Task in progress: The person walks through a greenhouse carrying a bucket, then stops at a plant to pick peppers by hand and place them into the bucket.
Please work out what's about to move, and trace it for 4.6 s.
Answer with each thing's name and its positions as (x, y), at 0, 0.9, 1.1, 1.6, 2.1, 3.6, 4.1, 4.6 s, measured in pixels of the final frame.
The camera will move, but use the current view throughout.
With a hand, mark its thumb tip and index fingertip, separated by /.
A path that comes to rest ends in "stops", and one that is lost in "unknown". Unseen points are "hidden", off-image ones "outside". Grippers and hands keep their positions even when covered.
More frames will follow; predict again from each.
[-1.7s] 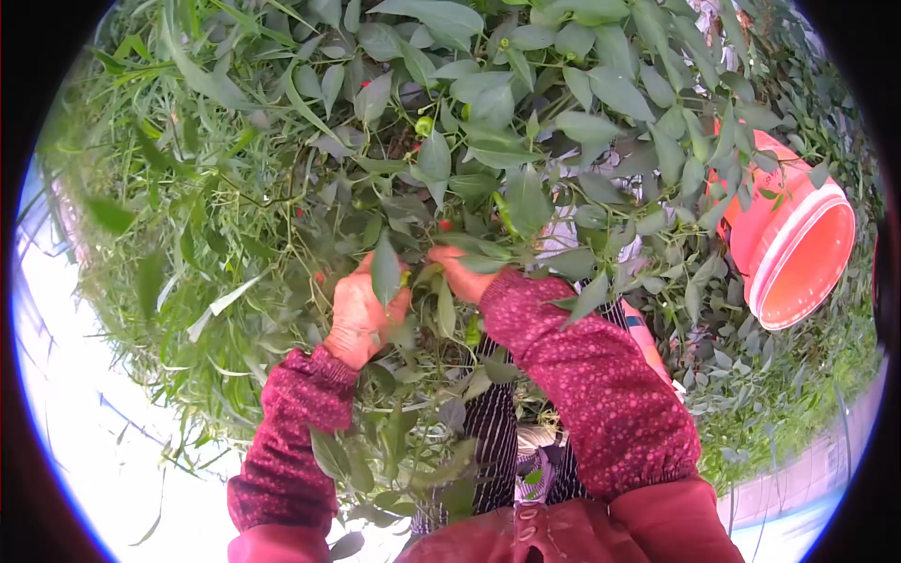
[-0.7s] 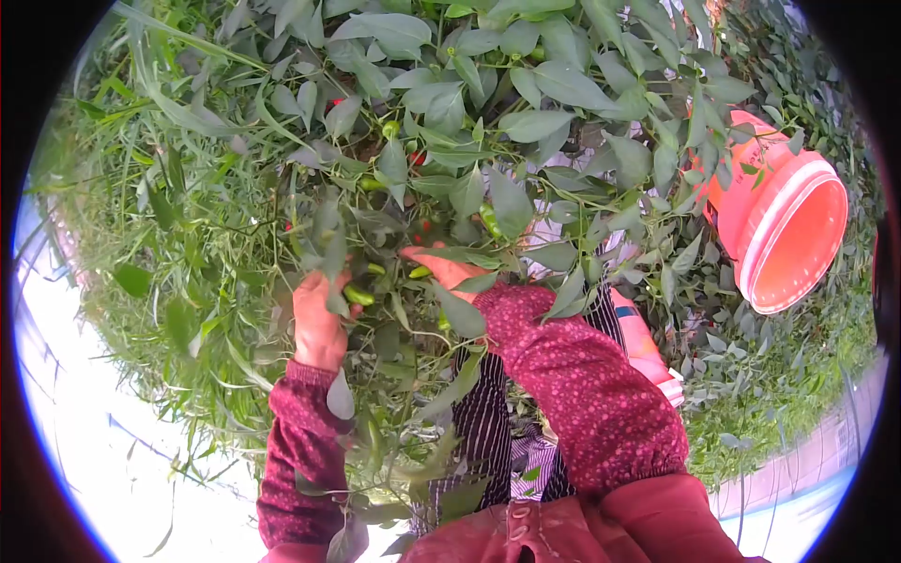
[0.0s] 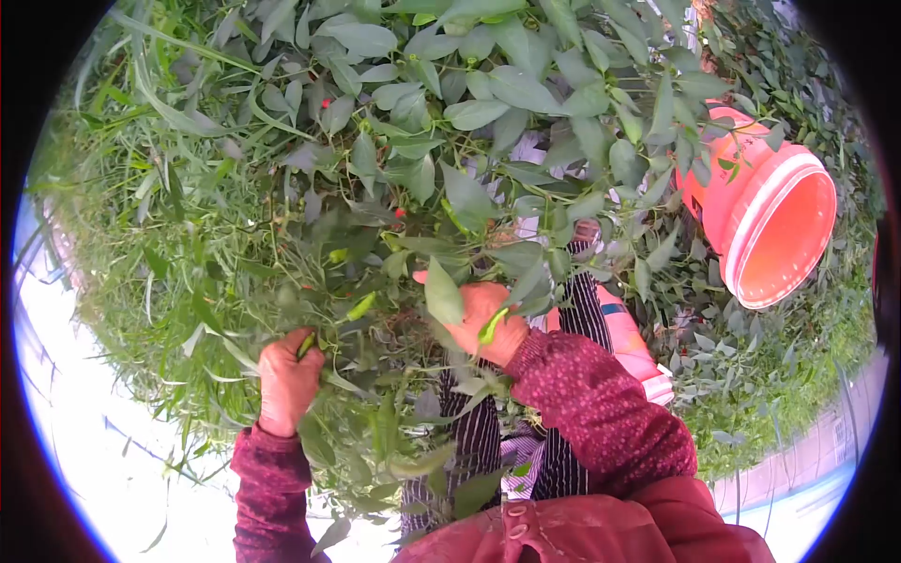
handful of green peppers: (491, 327) (556, 281) (601, 304) (624, 363) (654, 391) (763, 264) hidden hidden
handful of green peppers: (306, 345) (386, 289) (479, 352) (542, 345) (610, 335) hidden hidden hidden
leafy pepper plant branch: hidden (483, 401) (515, 429) (595, 424) (621, 396) (582, 267) (544, 351) (500, 393)
left hand: (323, 355)/(325, 338) (413, 302)/(415, 280) (479, 355)/(494, 330) (578, 392)/(600, 368) (594, 347)/(611, 322) (562, 273)/(561, 223) (491, 361)/(538, 328) (475, 366)/(501, 344)
right hand: (439, 318)/(429, 294) (547, 261)/(537, 255) (612, 289)/(589, 279) (601, 392)/(583, 355) (635, 399)/(630, 392) (792, 324)/(784, 309) (682, 321)/(682, 306) (586, 336)/(583, 314)

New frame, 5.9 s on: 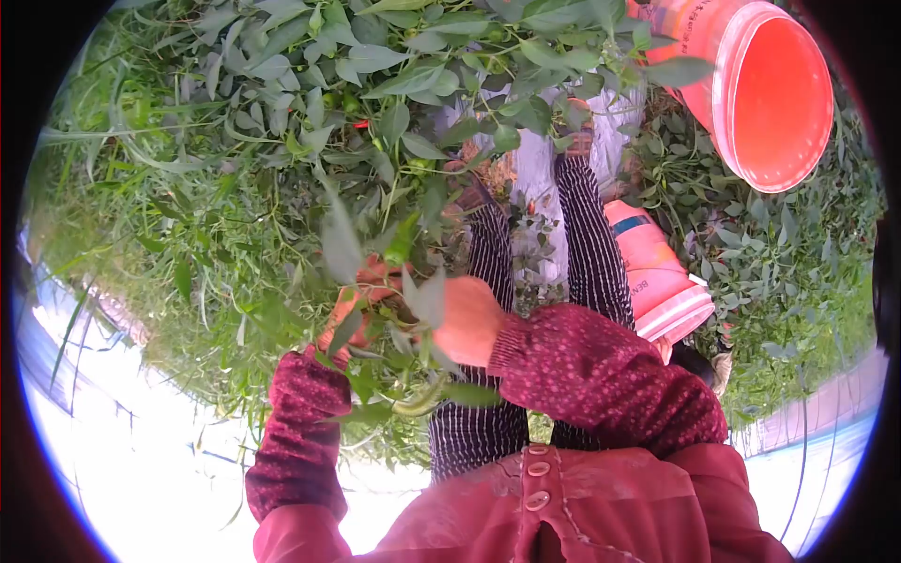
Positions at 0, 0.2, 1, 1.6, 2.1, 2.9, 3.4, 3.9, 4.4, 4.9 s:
handful of green peppers: hidden hidden hidden hidden hidden hidden (440, 260) (427, 254) (468, 237) (405, 247)
leafy pepper plant branch: (387, 331) (385, 330) (390, 346) (413, 329) (430, 319) (406, 297) (398, 288) (378, 273) (372, 283) (380, 287)
left hand: (374, 274)/(393, 266) (365, 296)/(384, 272) (408, 349)/(407, 318) (418, 357)/(433, 340) (434, 354)/(446, 339) (427, 338)/(437, 315) (424, 330)/(430, 309) (407, 329)/(400, 299) (399, 340)/(395, 310) (402, 335)/(403, 317)
right hand: (418, 329)/(417, 313) (460, 320)/(460, 305) (442, 372)/(446, 366) (419, 265)/(430, 251) (441, 257)/(449, 250) (434, 249)/(430, 231) (420, 242)/(420, 246) (416, 236)/(404, 244) (444, 242)/(446, 240) (405, 256)/(407, 237)

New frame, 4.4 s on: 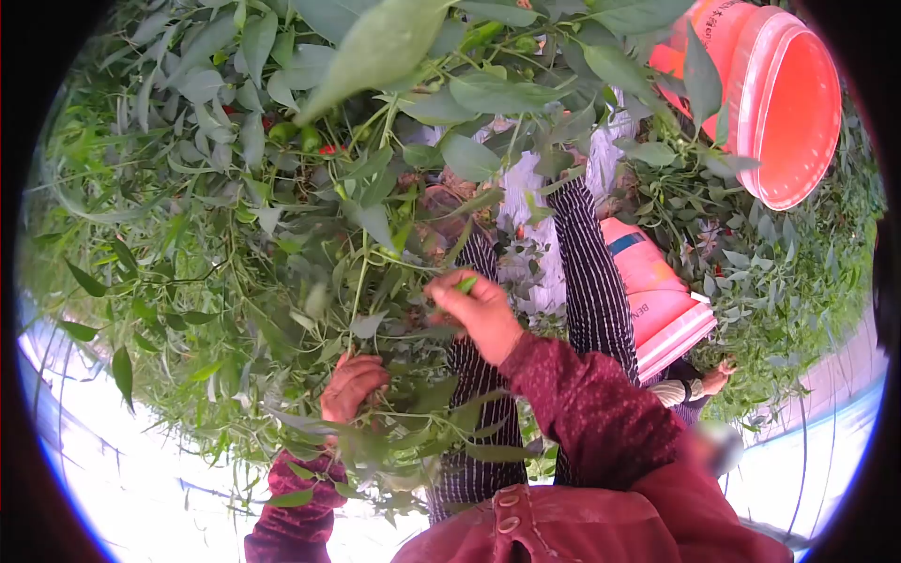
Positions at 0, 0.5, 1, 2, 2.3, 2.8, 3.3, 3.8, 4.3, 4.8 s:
handful of green peppers: (463, 287) (389, 306) (416, 347) hidden hidden (806, 188) hidden hidden hidden hidden
leafy pepper plant branch: (352, 349) (362, 351) (369, 357) (386, 369) (399, 371) (437, 360) (451, 352) (444, 303) (434, 307) (419, 290)
left hand: (392, 416)/(382, 377) (393, 404)/(392, 385) (386, 392)/(386, 379) (414, 419)/(417, 397) (436, 427)/(434, 396) (452, 414)/(461, 390) (466, 413)/(476, 389) (404, 369)/(442, 341) (418, 234)/(410, 225) (389, 234)/(380, 222)
right hand: (436, 295)/(437, 292) (390, 318)/(390, 292) (414, 361)/(390, 336) (417, 223)/(416, 216) (491, 282)/(482, 281) (814, 169)/(803, 151) (529, 276)/(517, 245) (453, 269)/(440, 279) (446, 270)/(434, 280) (434, 264)/(421, 257)

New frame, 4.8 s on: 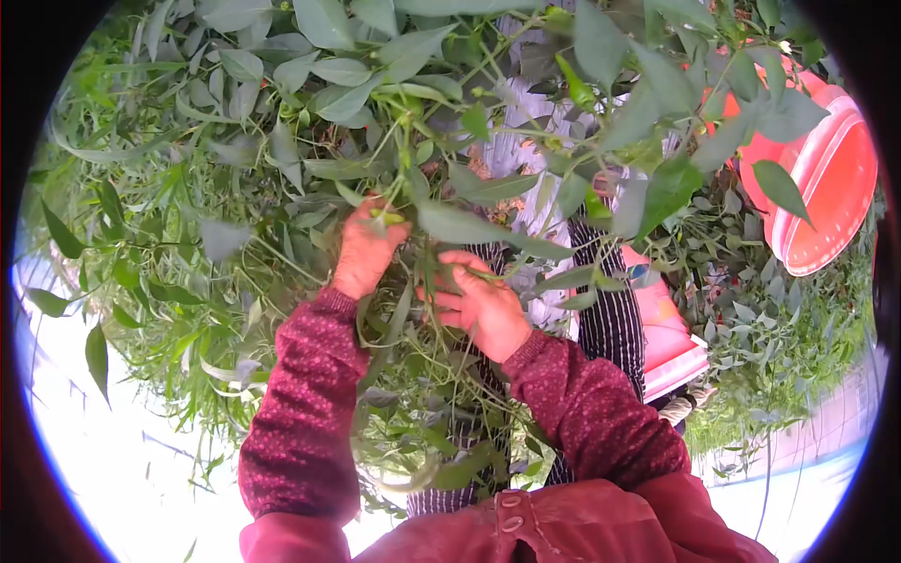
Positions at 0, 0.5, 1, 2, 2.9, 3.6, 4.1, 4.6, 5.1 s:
handful of green peppers: (386, 217) hidden hidden hidden hidden (299, 236) (370, 252) hidden hidden
leafy pepper plant branch: (434, 296) (441, 291) (438, 290) (437, 287) (434, 271) (433, 272) (422, 263) stops
left hand: (408, 226)/(399, 211) (383, 241)/(393, 229) (433, 192)/(426, 186) (407, 240)/(396, 218) (380, 215)/(380, 206) (302, 193)/(308, 184) (358, 253)/(362, 225) (386, 202)/(381, 190) (367, 223)/(359, 207)
right hand: (456, 271)/(442, 260) (457, 273)/(447, 268) (446, 284)/(435, 279) (451, 278)/(439, 274) (449, 258)/(438, 253) (445, 246)/(435, 242) (430, 255)/(422, 250) stops

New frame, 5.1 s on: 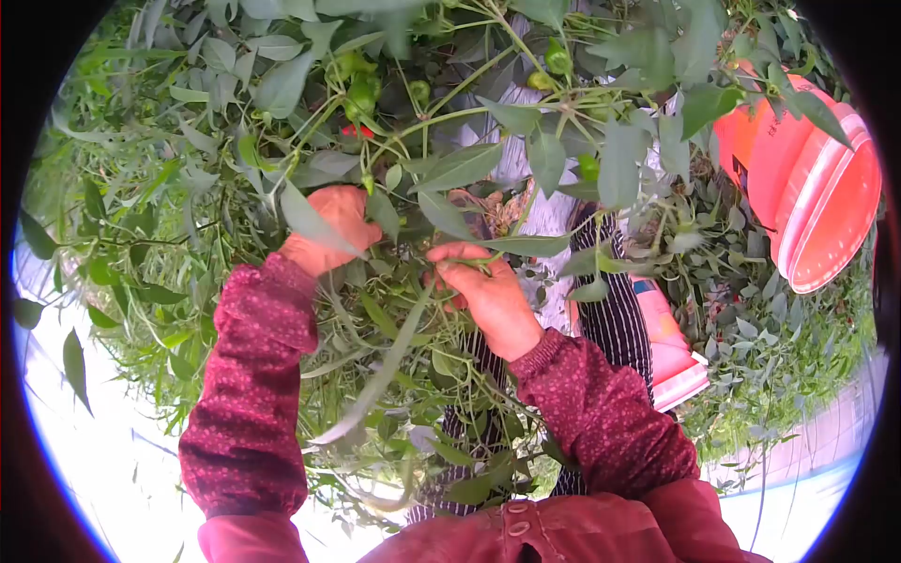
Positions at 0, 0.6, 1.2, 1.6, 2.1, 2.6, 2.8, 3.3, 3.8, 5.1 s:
handful of green peppers: hidden (339, 257) (303, 259) hidden hidden hidden hidden hidden hidden hidden
handful of green peppers: hidden hidden hidden hidden hidden hidden hidden (547, 295) (724, 441) (537, 378)
leafy pepper plant branch: (436, 270) (449, 270) (398, 259) (373, 254) (406, 270) (407, 266) (411, 268) (410, 239) (409, 243) (457, 241)
left hand: (375, 229)/(367, 212) (349, 276)/(355, 263) (313, 267)/(313, 242) (329, 256)/(327, 197) (389, 295)/(398, 238) (403, 290)/(409, 248) (414, 295)/(407, 243) (418, 264)/(406, 227) (413, 274)/(414, 236) (458, 291)/(438, 250)
right hand: (445, 268)/(436, 259) (466, 271)/(457, 253) (382, 211)/(393, 188) (394, 256)/(382, 229) (422, 294)/(418, 263) (545, 185)/(536, 169) (461, 265)/(493, 225) (509, 324)/(553, 306) (634, 499)/(671, 465) (504, 403)/(511, 378)

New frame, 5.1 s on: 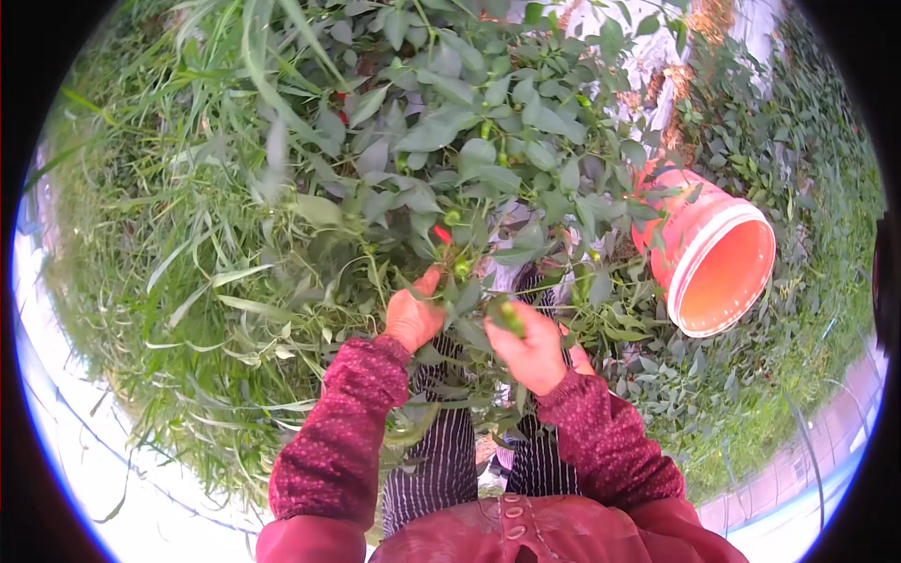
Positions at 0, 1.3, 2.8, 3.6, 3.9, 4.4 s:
handful of green peppers: (507, 318) (520, 300) hidden hidden hidden hidden
leafy pepper plant branch: (450, 267) (436, 259) (549, 266) (495, 347) (519, 377) (501, 388)
left hand: (445, 299)/(436, 271) (427, 286)/(416, 249) (553, 269)/(532, 241) (477, 343)/(492, 326) (483, 374)/(504, 357) (484, 380)/(500, 352)
right hand: (490, 329)/(493, 320) (493, 308)/(495, 290) (684, 308)/(678, 296) (529, 385)/(516, 354) (561, 448)/(540, 435) (602, 384)/(599, 360)

